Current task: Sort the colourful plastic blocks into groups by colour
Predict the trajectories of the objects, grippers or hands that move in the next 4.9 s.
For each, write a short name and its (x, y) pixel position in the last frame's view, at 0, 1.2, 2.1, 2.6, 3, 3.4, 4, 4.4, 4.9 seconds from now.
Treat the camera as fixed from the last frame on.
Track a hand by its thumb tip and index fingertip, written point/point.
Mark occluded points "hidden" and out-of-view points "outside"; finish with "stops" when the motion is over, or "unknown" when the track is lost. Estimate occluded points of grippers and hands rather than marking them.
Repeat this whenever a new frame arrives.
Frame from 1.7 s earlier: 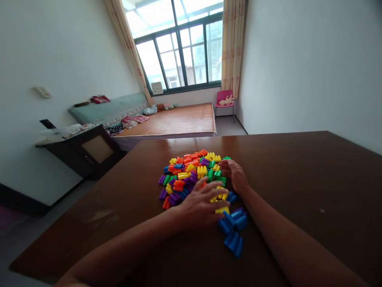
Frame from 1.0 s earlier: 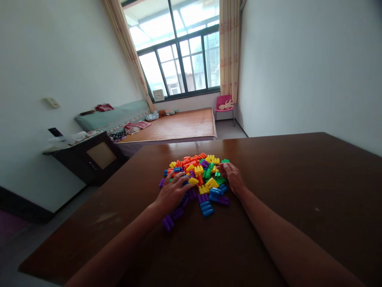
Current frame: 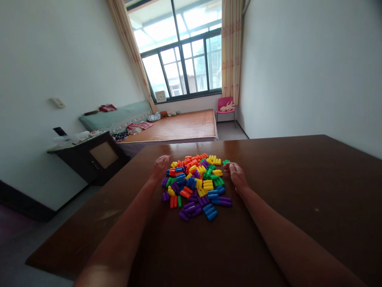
yellow plastic block: (218, 172) (241, 163) (244, 150) stops
yellow plastic block: (217, 161) (217, 161) (217, 161) (216, 160) (254, 148) (253, 146) (250, 143) (205, 168) (204, 164)
left hand: (169, 158)/(172, 158) (168, 163)/(173, 167) (169, 162)/(173, 167) (162, 160)/(166, 162) (162, 161)/(166, 163) (163, 161)/(166, 163) (163, 161)/(166, 163) (168, 159)/(171, 162) (182, 159)/(184, 160)
right hand: (230, 164)/(226, 165) (242, 164)/(243, 163) (246, 153)/(244, 150) (217, 163)/(215, 158) (255, 150)/(256, 147) unknown

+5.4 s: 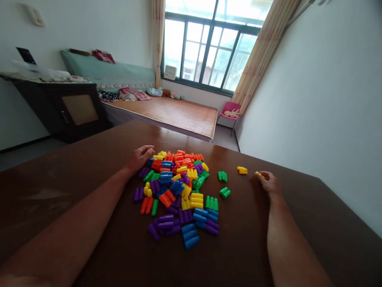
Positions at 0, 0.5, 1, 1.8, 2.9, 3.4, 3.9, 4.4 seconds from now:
yellow plastic block: (258, 175) (254, 174) (250, 173) (245, 171) stops
yellow plastic block: (196, 201) (196, 201) (196, 201) (196, 201) (257, 174) stops
yellow plastic block: (192, 174) (192, 174) (192, 174) (192, 174) (192, 174) (192, 174) (194, 176) (234, 167)
right hand: (254, 171)/(258, 171) (239, 169)/(242, 166) (250, 174)/(251, 169) (217, 182)/(215, 178) (257, 174)/(260, 171) (253, 168)/(253, 163) (194, 181)/(189, 177) (234, 168)/(234, 163)

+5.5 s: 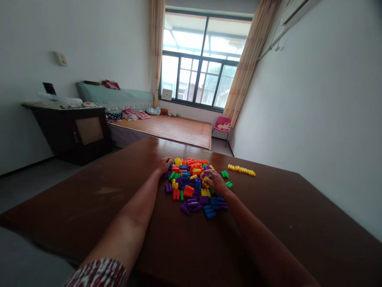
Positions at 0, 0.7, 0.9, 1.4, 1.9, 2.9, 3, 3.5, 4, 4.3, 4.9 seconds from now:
yellow plastic block: (207, 181) (213, 167) (221, 182) (222, 183) stops
yellow plastic block: hidden (211, 190) (211, 190) (213, 186) (255, 167) (246, 167) (246, 167) (246, 167) hidden hidden hidden
yellow plastic block: hidden hidden (212, 167) (212, 167) (212, 167) (212, 166) (213, 166) (233, 173) (243, 164) stops
right hand: (204, 181)/(202, 174) (211, 166)/(211, 167) (219, 177)/(219, 176) (216, 185)/(214, 182) (253, 166)/(254, 168) (211, 168)/(209, 164) (212, 168)/(210, 164) (235, 177)/(236, 175) (241, 165)/(243, 165) (240, 164)/(243, 165) (232, 163)/(231, 163)

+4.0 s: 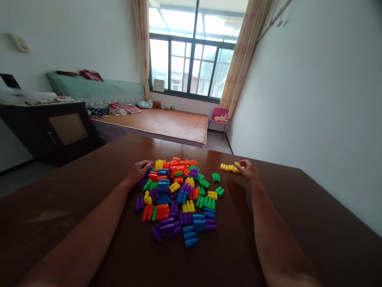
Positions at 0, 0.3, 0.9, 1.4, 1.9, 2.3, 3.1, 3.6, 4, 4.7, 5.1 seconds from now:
yellow plastic block: (190, 182) (190, 182) (190, 182) (193, 183) (216, 165) (227, 176) (226, 173) stops
yellow plastic block: hidden hidden hidden hidden (196, 186) (196, 186) (196, 186) (196, 185) (224, 166) (233, 174) (233, 174)
left hand: (152, 164)/(153, 165) (152, 164)/(153, 165) (152, 164)/(153, 165) (153, 165)/(154, 165) (152, 164)/(154, 165) (152, 164)/(154, 165) (153, 164)/(154, 165) (152, 165)/(154, 165) (152, 164)/(154, 165) (152, 164)/(154, 165) (158, 170)/(161, 163)
right hand: (236, 166)/(238, 165) (234, 164)/(238, 165) (225, 164)/(224, 164) (193, 188)/(190, 181) (215, 171)/(219, 169) (226, 174)/(231, 173) (220, 171)/(218, 167) (197, 191)/(192, 185) (225, 168)/(225, 170) (235, 178)/(237, 176) (222, 172)/(223, 174)

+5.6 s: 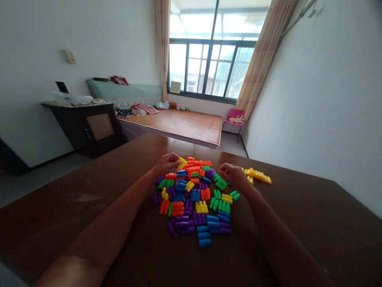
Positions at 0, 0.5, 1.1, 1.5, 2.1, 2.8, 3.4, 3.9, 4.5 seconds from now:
yellow plastic block: (182, 163) (235, 164) (256, 183) (253, 181) (254, 182) (256, 182) (256, 182) (256, 182) hidden
yellow plastic block: hidden (178, 162) (178, 162) (178, 162) (177, 168) (201, 173) (268, 187) (264, 187) hidden
left hand: (182, 164)/(179, 162) (179, 158)/(179, 156) (168, 163)/(167, 162) (173, 159)/(175, 156) (178, 172)/(176, 168) (204, 177)/(203, 171) (169, 158)/(167, 157) (184, 171)/(183, 170) (182, 191)/(184, 183)
right hand: (220, 173)/(220, 173) (239, 168)/(239, 166) (255, 181)/(260, 183) (248, 176)/(250, 177) (236, 173)/(237, 174) (206, 169)/(206, 164) (265, 181)/(270, 184) (262, 182)/(267, 180) (232, 175)/(232, 174)

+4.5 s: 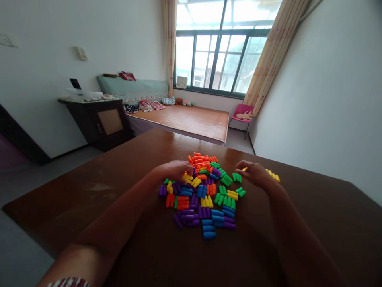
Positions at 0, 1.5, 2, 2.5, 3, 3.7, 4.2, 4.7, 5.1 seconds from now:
yellow plastic block: (187, 178) (233, 161) (254, 172) (250, 171) (245, 171) (245, 171) (245, 171) (245, 171) hidden
yellow plastic block: (196, 182) (196, 182) (196, 182) (193, 174) (206, 176) (261, 169) (258, 170) (252, 171) hidden
left hand: (187, 185)/(189, 177) (204, 164)/(203, 163) (195, 160)/(195, 160) (192, 178)/(197, 174) (204, 174)/(205, 172) (196, 159)/(196, 160) (197, 164)/(198, 164) (197, 168)/(200, 167) (202, 174)/(203, 174)
right hand: (237, 171)/(237, 171) (234, 167)/(235, 160) (254, 171)/(255, 170) (246, 165)/(244, 163) (211, 173)/(209, 169) (261, 171)/(263, 169) (260, 171)/(261, 172) (250, 170)/(249, 168) (242, 166)/(240, 165)

